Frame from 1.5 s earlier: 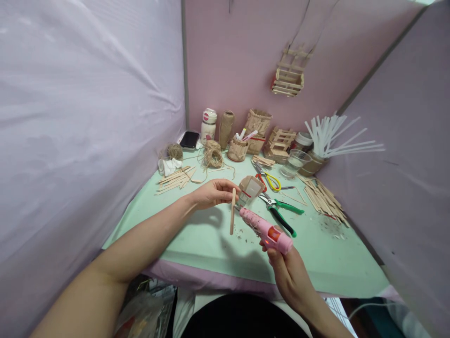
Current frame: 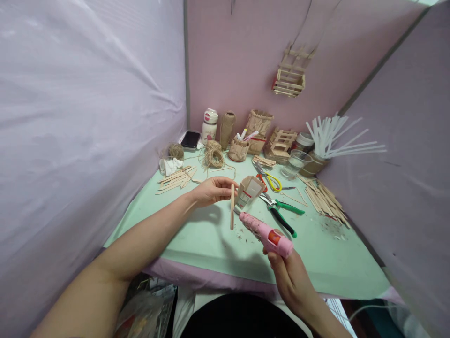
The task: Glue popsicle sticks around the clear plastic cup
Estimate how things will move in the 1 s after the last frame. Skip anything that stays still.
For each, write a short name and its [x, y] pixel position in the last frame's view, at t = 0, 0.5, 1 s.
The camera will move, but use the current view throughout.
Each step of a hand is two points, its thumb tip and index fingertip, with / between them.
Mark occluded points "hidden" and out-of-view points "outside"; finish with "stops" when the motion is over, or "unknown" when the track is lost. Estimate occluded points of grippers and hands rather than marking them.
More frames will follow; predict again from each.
right hand: [268, 248]/[255, 232] [266, 248]/[253, 239] [265, 250]/[251, 242]

